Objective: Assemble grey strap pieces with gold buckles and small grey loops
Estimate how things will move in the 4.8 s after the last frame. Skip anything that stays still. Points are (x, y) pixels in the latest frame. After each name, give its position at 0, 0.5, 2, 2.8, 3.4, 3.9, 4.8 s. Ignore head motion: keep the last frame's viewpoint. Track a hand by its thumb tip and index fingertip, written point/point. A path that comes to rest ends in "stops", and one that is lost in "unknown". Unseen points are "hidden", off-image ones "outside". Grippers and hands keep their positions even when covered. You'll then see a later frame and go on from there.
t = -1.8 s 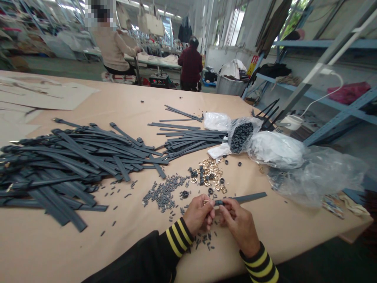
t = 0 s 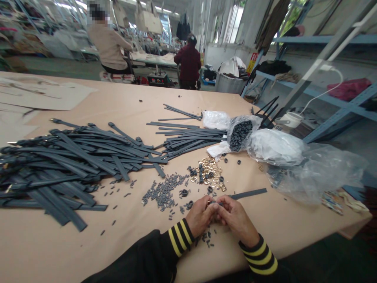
grey strap with gold buckle: (238, 197) (236, 203) (174, 176) hidden hidden hidden hidden
grey strap piece: hidden hidden hidden (194, 145) (248, 194) (245, 196) (239, 196)
left hand: (218, 204)/(216, 209) (214, 198)/(211, 205) (128, 157)/(129, 165) (178, 155)/(180, 155) (209, 198)/(206, 208) (208, 196)/(204, 203) (207, 197)/(206, 198)
right hand: (214, 205)/(215, 208) (236, 205)/(234, 199) (222, 207)/(221, 215) (220, 193)/(218, 197) (230, 190)/(224, 195) (230, 192)/(225, 196) (227, 198)/(224, 209)

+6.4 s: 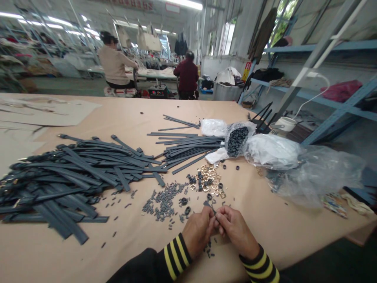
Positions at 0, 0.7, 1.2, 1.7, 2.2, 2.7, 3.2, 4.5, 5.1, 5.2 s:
grey strap piece: (239, 240) (241, 240) (243, 233) (246, 240) (241, 234) (239, 230) (225, 223) (229, 212) (237, 239) (239, 240)
small grey loop: hidden hidden hidden (213, 198) (211, 202) (214, 214) (220, 218) hidden hidden hidden
left hand: (213, 218)/(213, 220) (218, 218)/(218, 219) (215, 218)/(218, 220) (214, 197)/(212, 199) (214, 201)/(215, 208) (216, 213)/(216, 227) (220, 214)/(217, 217) (206, 207)/(208, 208) (211, 207)/(210, 214) (211, 207)/(210, 214)
right hand: (215, 213)/(217, 221) (220, 211)/(221, 220) (229, 205)/(229, 213) (229, 206)/(228, 214) (224, 209)/(222, 213) (226, 217)/(228, 226) (222, 214)/(220, 215) (217, 210)/(219, 218) (221, 208)/(219, 218) (221, 210)/(218, 215)

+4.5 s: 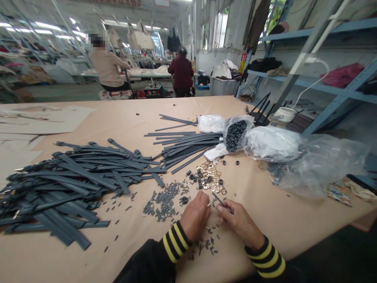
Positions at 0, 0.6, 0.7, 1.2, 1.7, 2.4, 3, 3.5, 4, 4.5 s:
grey strap piece: (230, 209) (239, 235) (241, 236) (237, 229) (232, 229) (229, 224) (229, 223) (225, 225) (222, 228) (239, 228)
gold buckle: (209, 204) (211, 204) (212, 203) (212, 204) (222, 220) (219, 215) (221, 215) (223, 218) (221, 219) hidden
left hand: (207, 205)/(209, 206) (211, 205)/(211, 211) (211, 204)/(211, 212) (212, 201)/(210, 211) (221, 212)/(217, 220) (218, 207)/(217, 213) (219, 213)/(219, 216) (225, 218)/(223, 218) (222, 221)/(219, 223) (223, 213)/(219, 221)
right hand: (218, 208)/(220, 215) (222, 206)/(221, 215) (222, 207)/(220, 212) (226, 215)/(219, 216) (222, 217)/(223, 218) (222, 215)/(222, 218) (222, 212)/(227, 214) (219, 218)/(226, 215) (220, 224)/(226, 222) (224, 228)/(228, 234)

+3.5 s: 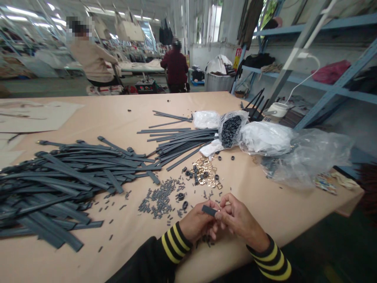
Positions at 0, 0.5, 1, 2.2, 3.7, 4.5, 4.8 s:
grey strap piece: (221, 219) (218, 221) (234, 221) (232, 197) (228, 188) (233, 191) (229, 189)
gold buckle: (219, 211) (217, 213) hidden (202, 202) (204, 203) stops
small grey loop: hidden hidden (221, 216) (213, 201) (216, 201) (211, 203) (215, 202)
left hand: (220, 211)/(219, 212) (217, 214)/(215, 217) (218, 207)/(214, 215) (210, 199)/(208, 206) (211, 202)/(209, 208) (208, 199)/(210, 214) (213, 201)/(215, 209)
right hand: (215, 212)/(222, 209) (216, 218)/(222, 215) (219, 221)/(224, 227) (218, 200)/(218, 203) (215, 207)/(217, 205) (213, 205)/(210, 205) (211, 205)/(213, 205)

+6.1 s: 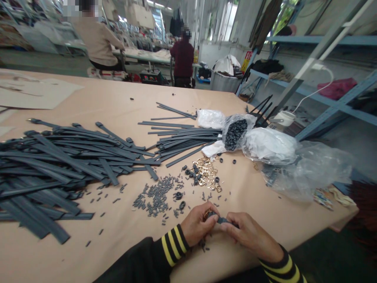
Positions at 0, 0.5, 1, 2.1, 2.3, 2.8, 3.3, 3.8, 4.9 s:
grey strap piece: (234, 225) (226, 225) (224, 230) hidden hidden hidden hidden hidden hidden
grey strap piece: (184, 156) (184, 156) (184, 156) (184, 156) (184, 156) (188, 161) (220, 199) (223, 213) (217, 211)
left hand: (217, 215)/(217, 217) (215, 215)/(216, 216) (219, 218)/(219, 223) (190, 180)/(192, 183) (193, 186)/(197, 189) (194, 187)/(197, 189) (199, 190)/(200, 202) (196, 187)/(198, 197) (199, 190)/(198, 199)
right hand: (221, 224)/(232, 234) (221, 223)/(227, 238) (221, 226)/(224, 241) (210, 172)/(211, 180) (191, 159)/(190, 161) (188, 160)/(187, 160) (212, 194)/(212, 201) (213, 202)/(210, 206) (205, 202)/(203, 205)

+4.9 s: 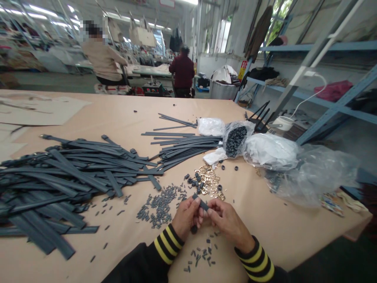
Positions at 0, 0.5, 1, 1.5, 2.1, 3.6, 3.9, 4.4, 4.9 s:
grey strap piece: (221, 221) (216, 223) (220, 228) (229, 227) (229, 226) (247, 238) (248, 239) (236, 235) (236, 237)
small grey loop: (195, 197) (205, 209) (205, 211) (216, 216) hidden hidden hidden hidden hidden
left hand: (202, 199)/(201, 209) (202, 203)/(200, 198) (201, 205)/(206, 211) (196, 237)/(201, 236) (211, 221)/(211, 218) (210, 214)/(210, 222) (210, 216)/(210, 218) (208, 209)/(205, 210) (211, 215)/(210, 211)
right hand: (208, 211)/(206, 214) (208, 211)/(206, 212) (207, 215)/(206, 215) (216, 217)/(215, 217) (213, 217)/(214, 221) (212, 223)/(209, 225) (211, 225)/(208, 219) (220, 218)/(220, 228) (221, 222)/(222, 234)

